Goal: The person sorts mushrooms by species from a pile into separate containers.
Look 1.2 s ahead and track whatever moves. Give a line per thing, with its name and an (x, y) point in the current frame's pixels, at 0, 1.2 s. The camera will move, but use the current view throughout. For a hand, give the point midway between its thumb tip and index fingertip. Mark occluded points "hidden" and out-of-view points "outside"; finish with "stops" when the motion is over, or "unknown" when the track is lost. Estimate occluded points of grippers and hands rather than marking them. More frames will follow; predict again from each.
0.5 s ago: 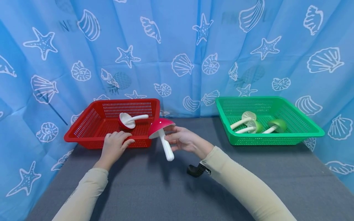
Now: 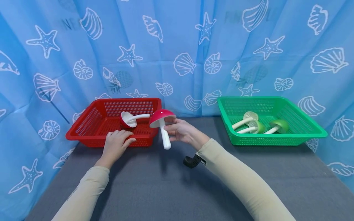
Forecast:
red-capped mushroom with white stem: (163, 123) (141, 119)
right hand: (166, 123) (156, 113)

